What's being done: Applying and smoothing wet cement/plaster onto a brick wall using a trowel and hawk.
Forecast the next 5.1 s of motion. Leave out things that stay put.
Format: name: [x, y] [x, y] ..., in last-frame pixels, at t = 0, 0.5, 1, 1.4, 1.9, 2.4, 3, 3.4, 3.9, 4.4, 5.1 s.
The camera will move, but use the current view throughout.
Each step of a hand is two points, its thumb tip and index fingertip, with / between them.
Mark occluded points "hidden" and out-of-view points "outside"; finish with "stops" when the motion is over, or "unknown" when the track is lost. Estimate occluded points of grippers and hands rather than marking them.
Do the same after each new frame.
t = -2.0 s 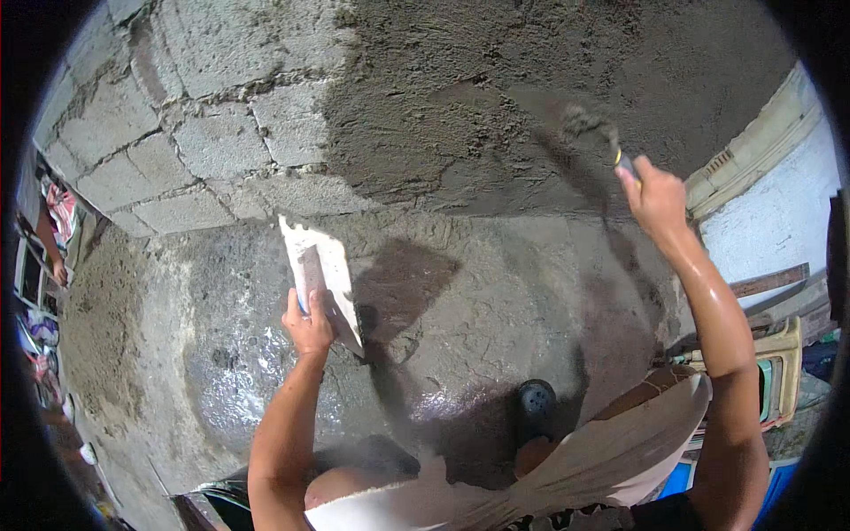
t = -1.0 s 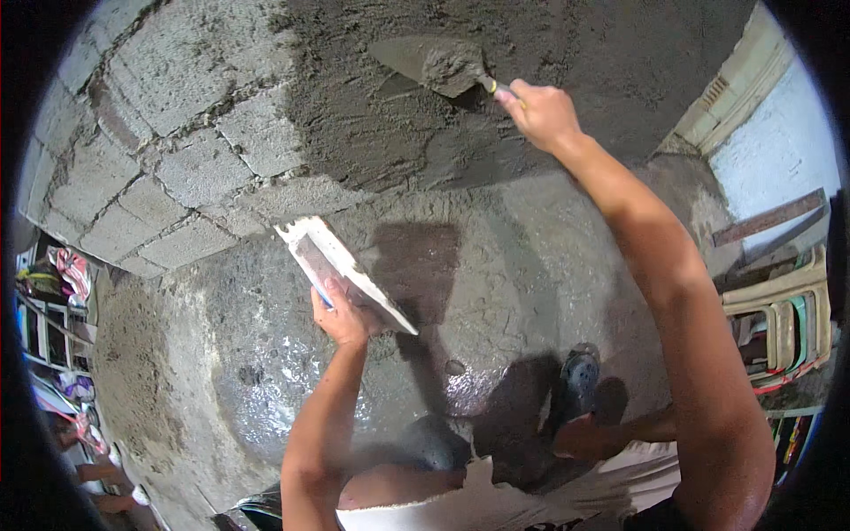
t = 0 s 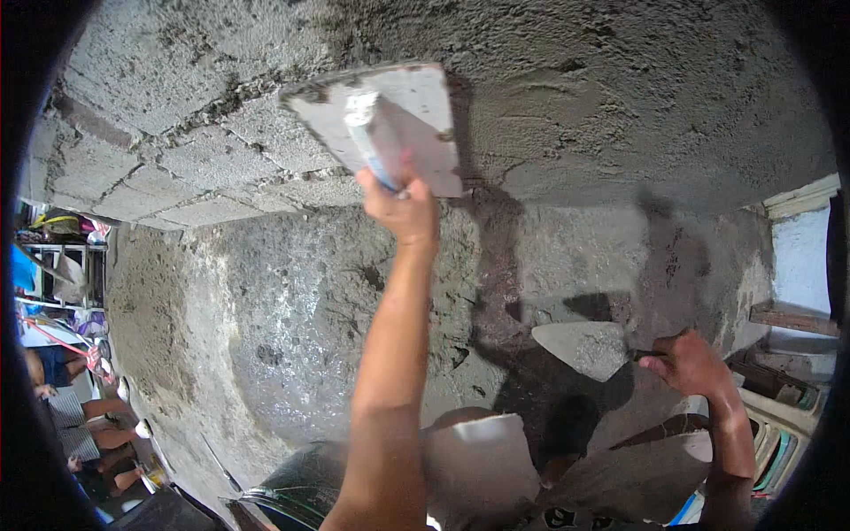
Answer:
rectangular plastering float with blue-striped handle: [382, 133] [277, 204] [334, 292] [275, 289] [265, 291] [176, 341] [174, 356] [185, 331] [180, 338] [185, 340] [213, 325]
pointed trowel with yellow-gray handle: [592, 349] [587, 368] [573, 283] [582, 257] [491, 286] [375, 292] [350, 394] [361, 378] [325, 341] [343, 377] [365, 391]
left hand: [406, 156]/[387, 162] [280, 210]/[254, 220] [328, 284]/[313, 280] [279, 301]/[261, 291] [258, 298]/[257, 306] [158, 360]/[168, 353] [161, 382]/[168, 377] [171, 359]/[178, 352] [171, 365]/[180, 360] [177, 363]/[183, 357] [200, 349]/[206, 345]
right hand: [646, 364]/[665, 361] [651, 374]/[665, 367] [611, 313]/[624, 300] [621, 282]/[635, 284] [528, 319]/[548, 307] [416, 336]/[432, 321] [395, 411]/[390, 395] [396, 392]/[401, 399] [357, 362]/[372, 375] [379, 401]/[390, 408] [399, 409]/[415, 413]

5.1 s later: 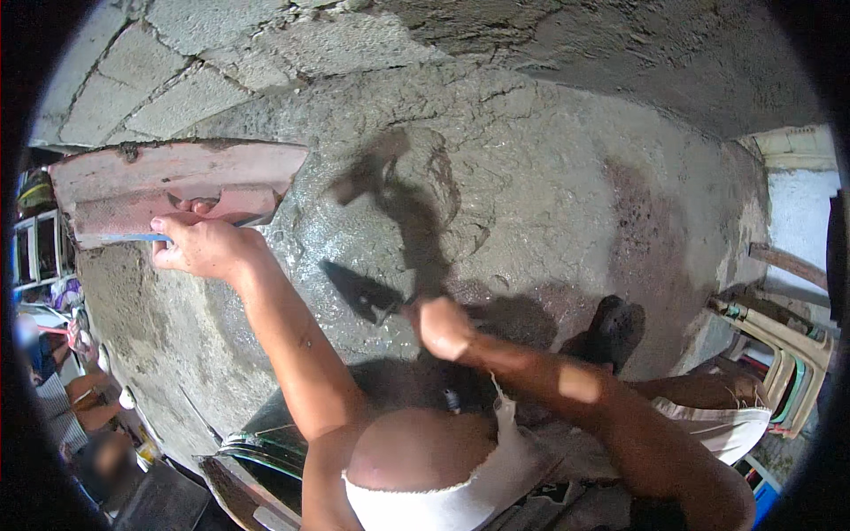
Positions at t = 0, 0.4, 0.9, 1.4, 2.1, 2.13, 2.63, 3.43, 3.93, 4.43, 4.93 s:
rectangular plastering float with blue-striped handle: [179, 190] [185, 187] [198, 178] [219, 177] [226, 179] [224, 180] [216, 182] [263, 185] [412, 167] [422, 175] [448, 215]
pointed trowel with yellow-gray handle: [367, 292] [448, 278] [470, 281] [557, 302] [567, 225] [551, 219] [573, 196] [466, 201] [463, 123] [543, 217] [476, 81]
left hand: [159, 222]/[167, 222] [163, 220]/[170, 220] [185, 207]/[189, 213] [196, 205]/[199, 212] [204, 208]/[207, 212] [203, 209]/[206, 212] [198, 212]/[203, 214] [233, 191]/[248, 174] [400, 153]/[425, 138] [399, 163]/[425, 148] [436, 177]/[464, 165]
right hand: [409, 310]/[427, 318] [516, 286]/[525, 284] [508, 301]/[528, 290] [587, 318]/[598, 301] [609, 243]/[621, 225] [598, 232]/[609, 214] [592, 238]/[591, 252] [520, 227]/[516, 255] [548, 220]/[572, 221] [632, 250]/[647, 229] [581, 115]/[600, 107]

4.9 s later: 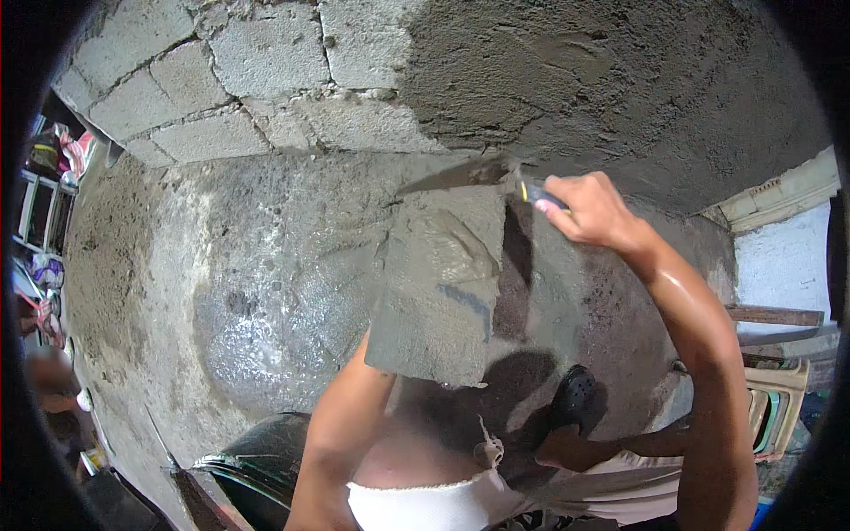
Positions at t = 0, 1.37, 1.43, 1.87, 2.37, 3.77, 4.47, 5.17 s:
rectangular plastering float with blue-striped handle: [436, 285] [442, 268] [449, 269] hidden hidden [474, 236] [435, 250] [396, 265]
pointed trowel with yellow-gray handle: [471, 177] [479, 262] [501, 303] [503, 223] [492, 240] [503, 151] [480, 158] [477, 169]
left hand: [429, 252]/[453, 244] [464, 275]/[481, 267] [463, 274]/[482, 267] unknown
right hand: [551, 207]/[567, 200] [535, 327]/[557, 317] [556, 340]/[577, 327] [584, 256]/[600, 242] [556, 288]/[575, 274] [542, 191]/[555, 188] [516, 191]/[527, 187] [507, 201]/[520, 192]

